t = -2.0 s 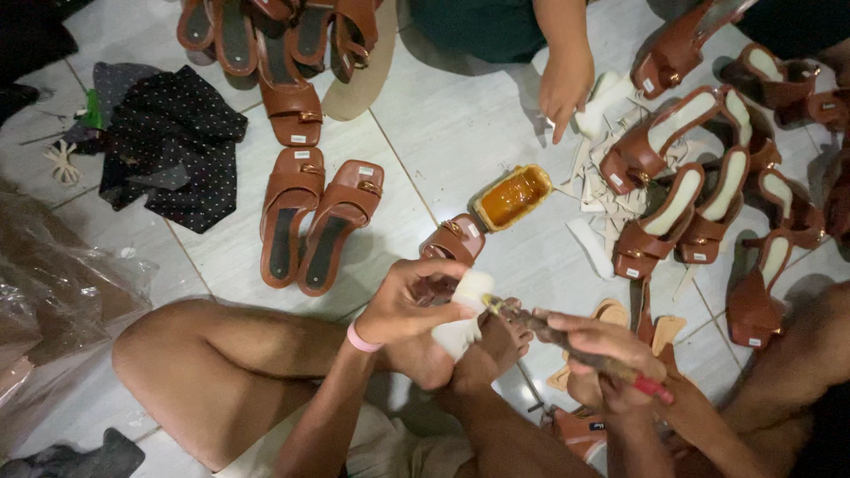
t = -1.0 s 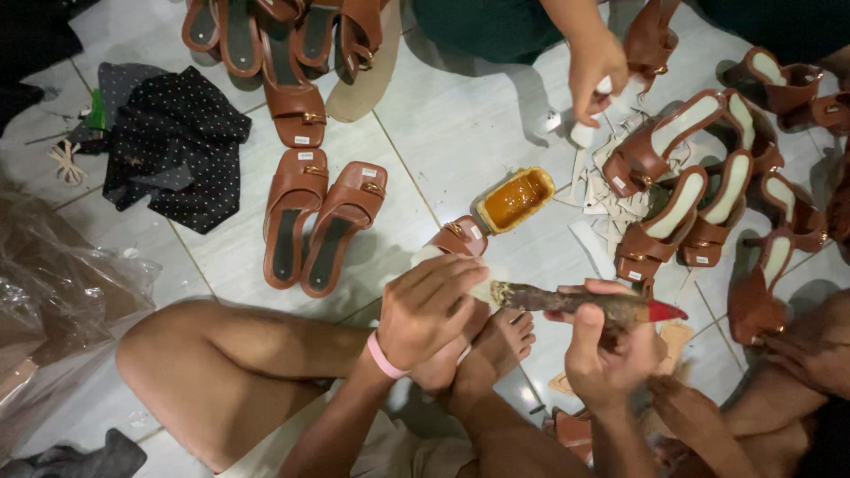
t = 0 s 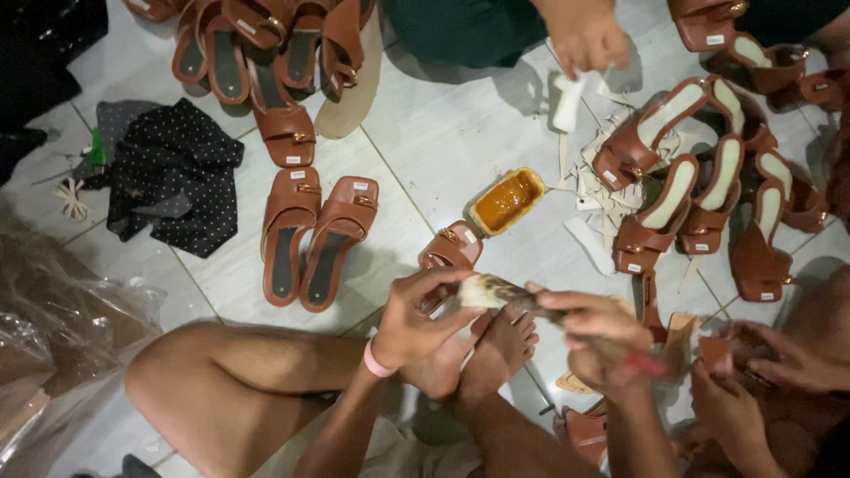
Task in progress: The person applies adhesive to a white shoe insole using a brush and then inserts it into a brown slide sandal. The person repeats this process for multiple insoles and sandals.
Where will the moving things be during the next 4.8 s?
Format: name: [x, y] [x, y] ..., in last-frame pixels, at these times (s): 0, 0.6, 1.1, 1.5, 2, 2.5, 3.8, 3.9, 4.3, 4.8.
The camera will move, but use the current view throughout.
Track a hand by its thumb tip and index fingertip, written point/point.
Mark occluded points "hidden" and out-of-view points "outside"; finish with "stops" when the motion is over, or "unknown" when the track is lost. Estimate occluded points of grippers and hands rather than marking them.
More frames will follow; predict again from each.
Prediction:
red-tipped glue brush: [564, 323] [536, 334] [557, 365] [580, 323] [552, 339] [556, 314] [594, 276] [591, 272] [581, 243] [578, 227]
stack of white insoles: [478, 292] [455, 329] [448, 328] [464, 330] [470, 289] [480, 285] [420, 304] [432, 304] [456, 294] [464, 284]
left hand: [475, 312]/[469, 275] [456, 316]/[466, 281] [443, 311]/[461, 282] [466, 329]/[473, 294] [456, 308]/[455, 250] [470, 303]/[458, 255] [413, 293]/[389, 259] [425, 293]/[407, 262] [445, 286]/[430, 256] [448, 281]/[436, 248]
right hand: [570, 328]/[565, 321] [531, 350]/[541, 334] [544, 373]/[546, 356] [580, 326]/[580, 305] [547, 346]/[548, 333] [563, 311]/[571, 299] [616, 278]/[602, 271] [603, 272]/[598, 266] [590, 232]/[604, 212] [553, 257]/[551, 246]

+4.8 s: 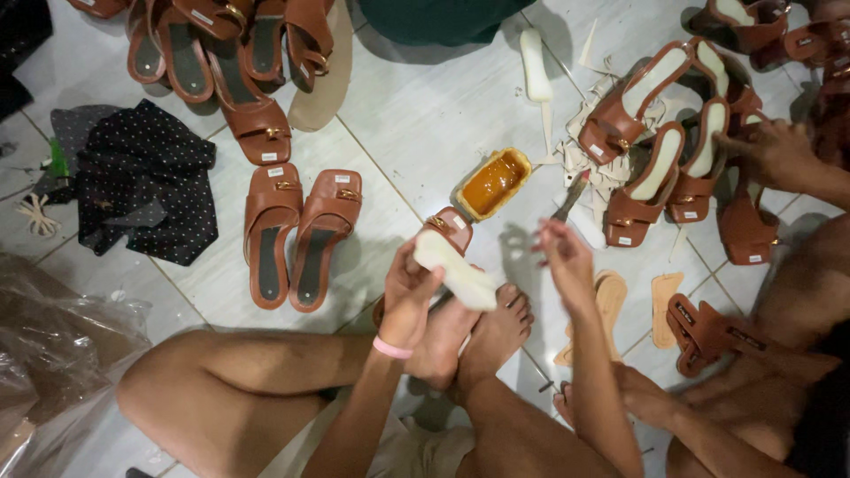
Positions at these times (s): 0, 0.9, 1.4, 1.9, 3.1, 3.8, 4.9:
stack of white insoles: [456, 271] [456, 270] [467, 282] [457, 286] [462, 278] [473, 269] [573, 227]
left hand: [440, 269]/[425, 236] [449, 299]/[415, 272] [462, 332]/[444, 292] [450, 303]/[445, 290] [450, 294]/[444, 279] [462, 284]/[447, 264] [418, 273]/[402, 256]
right hand: [543, 236]/[541, 224] [491, 270]/[498, 253] [490, 264]/[490, 244] [482, 273]/[477, 253] [463, 290]/[469, 260] [483, 278]/[486, 265] [584, 234]/[600, 223]

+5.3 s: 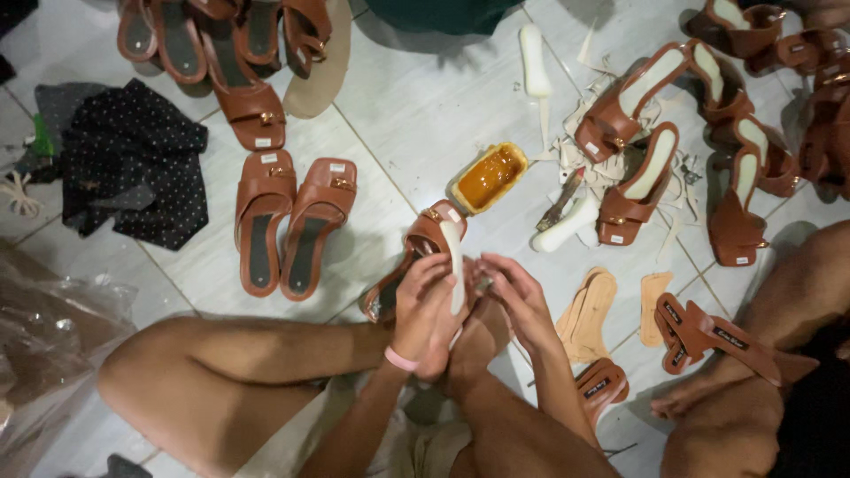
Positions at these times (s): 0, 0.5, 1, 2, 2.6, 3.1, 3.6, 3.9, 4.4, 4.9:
single white insole: [454, 263] [480, 267] [470, 267] [435, 271] [438, 272] [439, 274] [437, 274] stops
brown slide sandal: [418, 252] [423, 253] [423, 251] [433, 244] stops
left hand: [454, 278]/[451, 258] [418, 301]/[403, 270] [417, 310]/[376, 257] [416, 306]/[409, 282] [411, 303]/[408, 283] [413, 303]/[411, 285] [419, 306]/[415, 284] [421, 309]/[412, 282] [420, 309]/[420, 280] [419, 309]/[420, 280]
right hand: [496, 279]/[486, 259] [491, 268]/[487, 260] [482, 264]/[485, 244] [437, 276]/[461, 232] [444, 274]/[464, 230] [444, 275]/[464, 232] [440, 277]/[462, 234] [435, 281]/[460, 235] [445, 276]/[449, 254] [440, 280]/[442, 257]

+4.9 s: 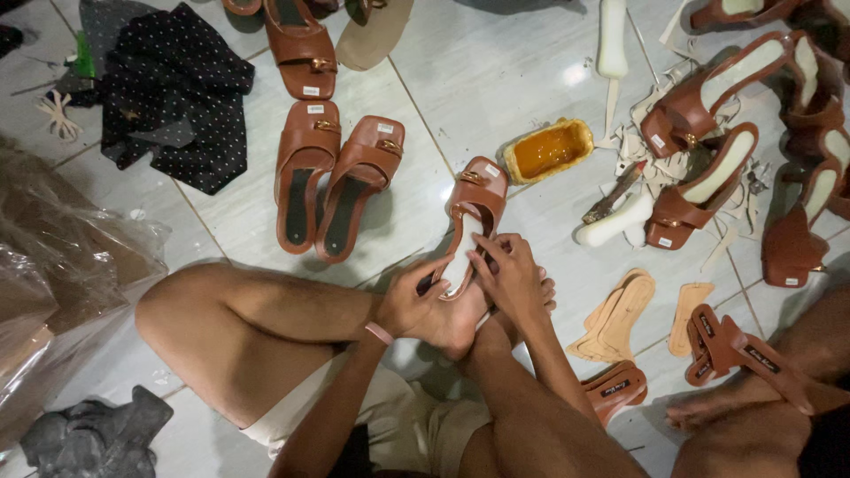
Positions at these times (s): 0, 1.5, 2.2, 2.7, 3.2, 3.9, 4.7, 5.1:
single white insole: [462, 254] [456, 249] [455, 242] [454, 245] [454, 245] [437, 240] [439, 239] [446, 249]
brown slide sandal: [469, 223] [452, 219] [447, 213] [446, 216] [446, 217] [428, 206] stops
left hand: [447, 285]/[451, 256] [443, 287]/[419, 231] [448, 282]/[419, 224] [440, 263]/[426, 226] [446, 223]/[436, 213] [436, 211]/[422, 202] [434, 219]/[422, 200] [435, 241]/[440, 229]
right hand: [471, 258]/[476, 236] [470, 243]/[479, 214] [471, 239]/[484, 208] [470, 240]/[475, 214] [471, 266]/[473, 250] [448, 272]/[453, 250] [445, 270]/[451, 251] [456, 266]/[466, 235]

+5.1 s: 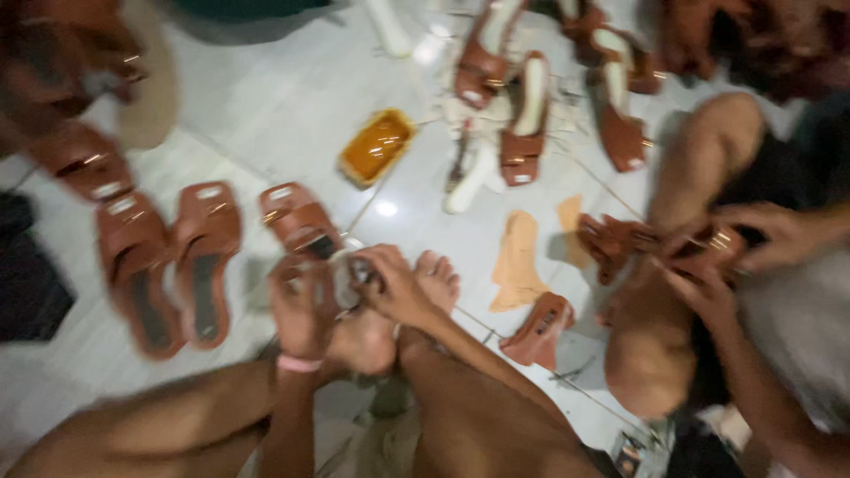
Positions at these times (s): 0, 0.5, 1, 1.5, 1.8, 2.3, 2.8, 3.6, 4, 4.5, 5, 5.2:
single white insole: [340, 276] [373, 275] [376, 253] [358, 261] [349, 255] [357, 263] stops
brown slide sandal: [309, 240] [325, 244] stops
left hand: [325, 274]/[321, 262] [360, 304]/[358, 285] [350, 290]/[336, 271] [357, 276]/[350, 267] [351, 264]/[342, 261] [360, 272]/[351, 270] [359, 271]/[351, 269] [360, 272]/[352, 272] [355, 274]/[323, 261] [354, 272]/[328, 258] [355, 272]/[308, 257] [355, 271]/[314, 258]
right hand: [361, 287]/[354, 254] [375, 287]/[369, 269] [384, 269]/[386, 228] [367, 277]/[366, 229] [381, 274]/[380, 226] [378, 292]/[379, 243] [378, 294]/[378, 244] [375, 296]/[371, 249] [375, 297]/[365, 259] [375, 298]/[363, 267] [382, 286]/[372, 252] [387, 275]/[378, 250]

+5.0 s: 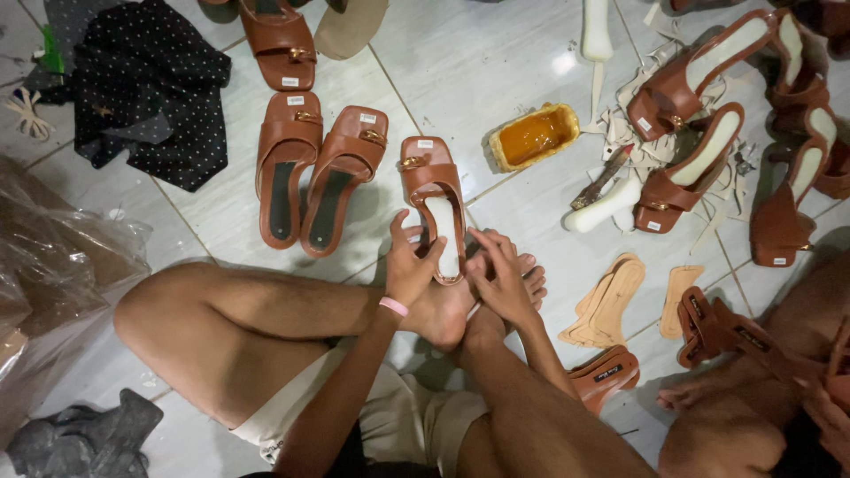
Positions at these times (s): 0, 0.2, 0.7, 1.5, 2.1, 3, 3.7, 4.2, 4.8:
left hand: [444, 241]/[408, 210] [443, 241]/[412, 213] [441, 234]/[412, 212] [432, 215]/[428, 209] stops
right hand: [465, 266]/[470, 231] [475, 258]/[475, 231] [473, 259]/[474, 232] [461, 266]/[457, 244] [460, 267]/[457, 245] [475, 260]/[473, 242] [462, 273]/[471, 245] stops

